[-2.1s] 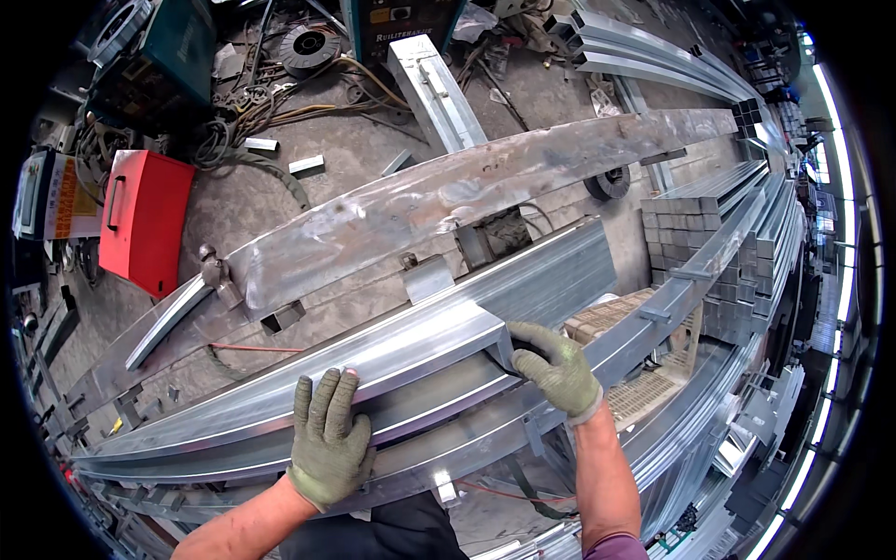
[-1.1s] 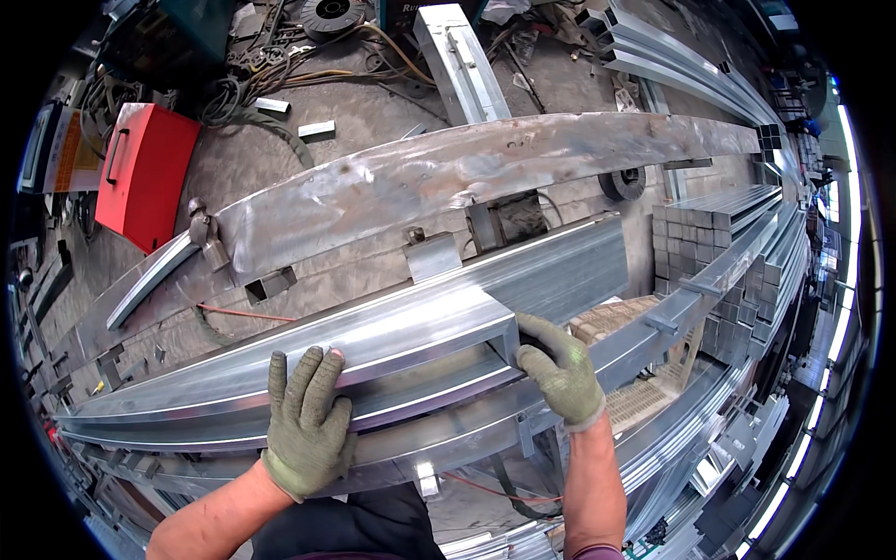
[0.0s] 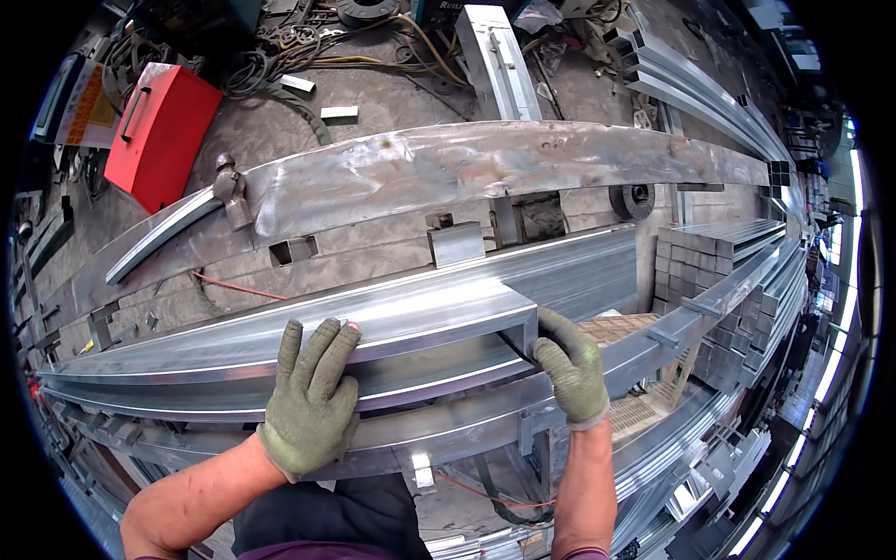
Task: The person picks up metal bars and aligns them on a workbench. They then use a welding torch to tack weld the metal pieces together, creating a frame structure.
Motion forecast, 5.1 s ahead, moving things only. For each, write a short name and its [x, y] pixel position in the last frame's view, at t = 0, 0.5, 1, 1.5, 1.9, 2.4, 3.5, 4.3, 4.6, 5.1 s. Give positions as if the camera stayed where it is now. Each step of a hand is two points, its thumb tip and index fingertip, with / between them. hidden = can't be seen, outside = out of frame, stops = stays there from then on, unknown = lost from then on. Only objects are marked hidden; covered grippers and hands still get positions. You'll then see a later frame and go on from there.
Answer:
long galvanized steel channel: [255, 367] [255, 366] [259, 364] [263, 362] [264, 357] [364, 347] [267, 352] [250, 363] [249, 370] [254, 376]
small metal end plate: [528, 332] [529, 333] [527, 332] [522, 334] [516, 335] [505, 331] [517, 343] [519, 326] [516, 325] [504, 314]
left hand: [344, 416]/[346, 390] [344, 413]/[346, 390] [346, 410]/[347, 390] [348, 411]/[347, 390] [342, 411]/[345, 384] [338, 402]/[343, 378] [349, 414]/[347, 390] [356, 399]/[356, 376] [357, 396]/[356, 375] [342, 382]/[345, 364]
right hand: [537, 345]/[534, 311] [539, 345]/[535, 311] [536, 348]/[532, 316] [530, 351]/[529, 321] [523, 357]/[523, 325] [487, 374]/[519, 323] [507, 368]/[517, 332] [497, 372]/[521, 316] [494, 373]/[520, 313] [488, 362]/[510, 304]

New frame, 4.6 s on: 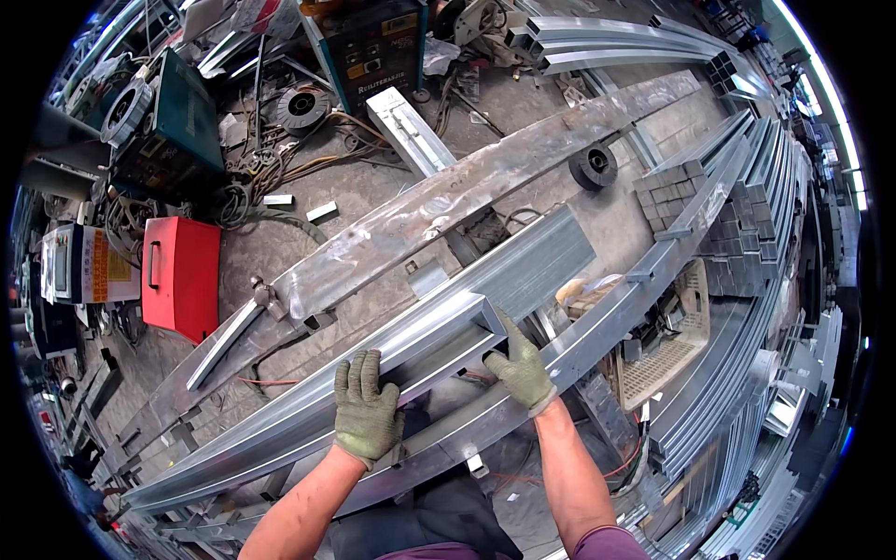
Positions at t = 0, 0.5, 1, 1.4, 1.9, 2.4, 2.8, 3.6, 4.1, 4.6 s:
long galvanized steel channel: [314, 412] [323, 415] [313, 419] [313, 410] [319, 400] [319, 393] [305, 411] [196, 482] [177, 498] [165, 512]
left hand: [399, 412]/[391, 394] [385, 406]/[381, 390] [398, 404]/[389, 386] [402, 410]/[392, 394] [398, 416]/[390, 404] [399, 419]/[389, 406] [405, 415]/[396, 400] [261, 438]/[241, 431] [179, 445]/[196, 448] [179, 470]/[196, 476]
right hand: [489, 358]/[492, 308] [481, 352]/[483, 304] [501, 344]/[490, 300] [499, 349]/[495, 306] [503, 351]/[497, 310] [503, 358]/[496, 315] [500, 314]/[505, 304] [380, 381]/[359, 344] [359, 382]/[362, 361] [371, 433]/[375, 413]

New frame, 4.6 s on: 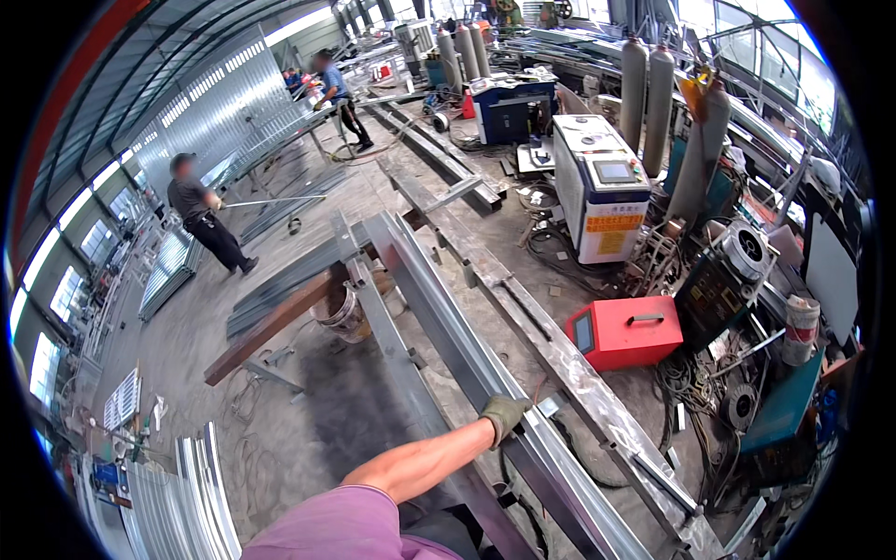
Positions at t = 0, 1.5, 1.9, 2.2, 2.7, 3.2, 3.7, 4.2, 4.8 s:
long galvanized steel channel: [459, 350] [591, 506] [591, 506] [591, 506] [591, 506] [466, 389] [447, 358] [401, 387] [457, 470]
left hand: [532, 403]/[520, 417] [425, 405]/[421, 415] [422, 404]/[416, 409] [426, 402]/[421, 408] [434, 417]/[426, 425] [483, 392]/[466, 398] [486, 383]/[483, 389] [433, 433]/[432, 434] [402, 423]/[407, 425]
right hand: outside outside outside outside outside [584, 556]/[591, 550] outside outside outside

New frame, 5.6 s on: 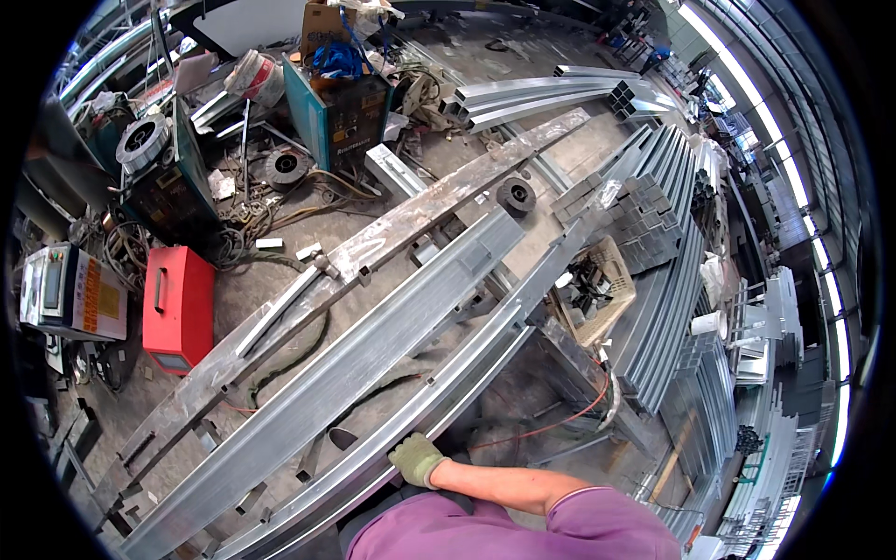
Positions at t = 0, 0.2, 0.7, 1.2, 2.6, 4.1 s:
long galvanized steel channel: [367, 473] [375, 465] [413, 426] [413, 425] [451, 382] [452, 365]
small metal end plate: [476, 259] [476, 259] [476, 259] [467, 264] [517, 315] [517, 320]
left hand: [238, 552]/[233, 553] [266, 510]/[245, 505] [447, 411]/[424, 384] [439, 411]/[423, 385] [453, 399]/[445, 374] [456, 407]/[447, 378]
right hand: [403, 465]/[402, 464] [409, 466]/[405, 458] [490, 274]/[503, 257] [469, 270]/[482, 260] [524, 330]/[520, 325] [520, 338]/[520, 327]

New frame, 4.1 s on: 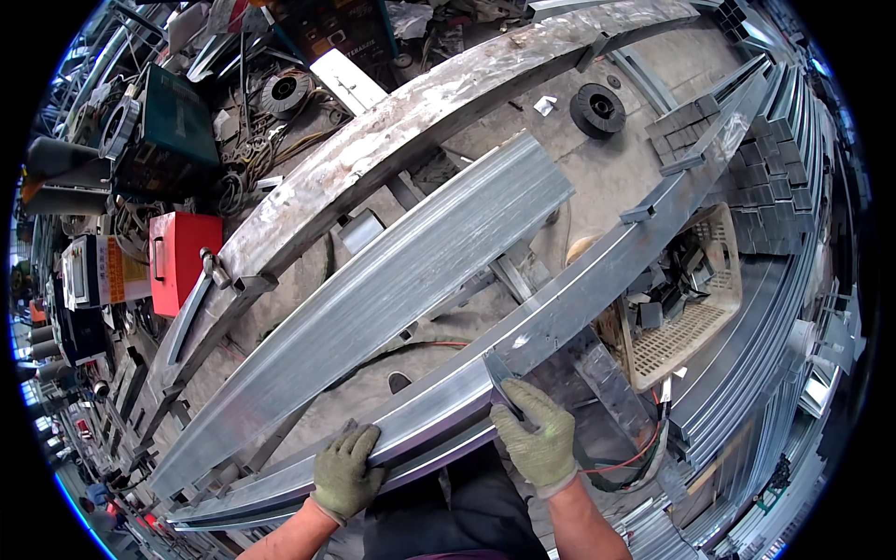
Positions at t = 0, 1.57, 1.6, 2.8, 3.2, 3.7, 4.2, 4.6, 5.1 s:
long galvanized steel channel: [308, 476] [337, 482] [336, 483] [369, 476] [365, 474] [348, 481] [318, 487] stops
left hand: [381, 470]/[375, 432] [429, 436]/[429, 387] [435, 433]/[437, 382] [460, 402]/[498, 365] [461, 397]/[491, 351] [469, 429]/[484, 403] [396, 503]/[390, 468] [422, 474]/[408, 450] [424, 474]/[410, 449]
right hand: [497, 411]/[509, 386] [529, 392]/[520, 365] [529, 392]/[520, 366] [511, 394]/[504, 372] [502, 387]/[496, 370] [507, 387]/[500, 372] [510, 394]/[505, 373] [523, 393]/[516, 372] [527, 391]/[522, 370]

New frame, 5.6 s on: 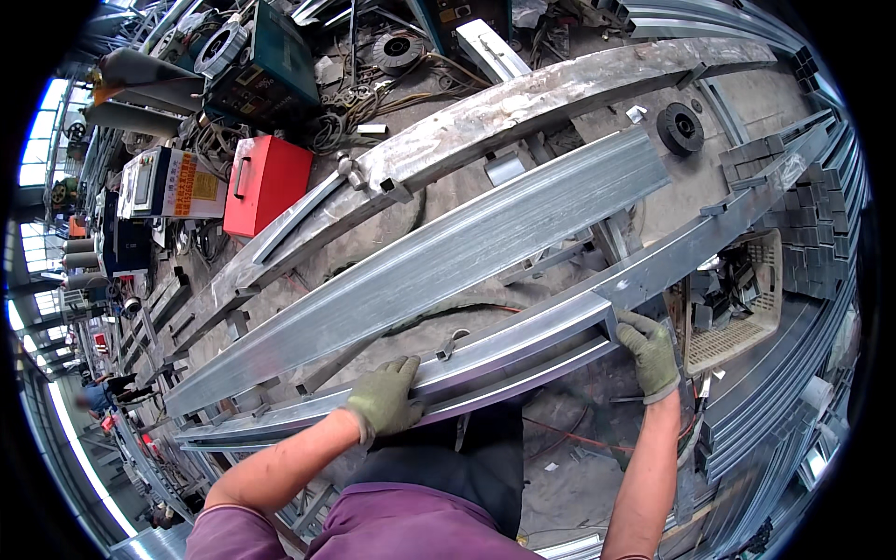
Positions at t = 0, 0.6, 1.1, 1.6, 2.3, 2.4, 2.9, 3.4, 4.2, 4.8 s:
long galvanized steel channel: [399, 399] [397, 397] [420, 381] [452, 390] [454, 380] [457, 381] [474, 380] [479, 376] [438, 379] [471, 364]
small metal end plate: [609, 322] [606, 321] [597, 319] [593, 318] [587, 311] [587, 311] [592, 315] [598, 317] [610, 325] [591, 317]
left hand: [422, 404]/[415, 359] [417, 395]/[417, 369] [453, 382]/[458, 348] [552, 391]/[561, 354] [550, 368]/[559, 338] [553, 367]/[562, 335] [554, 333]/[555, 301] [555, 329]/[553, 305] [575, 345]/[586, 312] [569, 368]/[606, 334]
right hand: [620, 330]/[616, 312] [617, 331]/[611, 314] [607, 329]/[603, 313] [602, 325]/[596, 313] [595, 322]/[591, 310] [596, 321]/[592, 310] [600, 324]/[597, 310] [619, 328]/[603, 311] [623, 353]/[609, 317] [606, 342]/[598, 313]

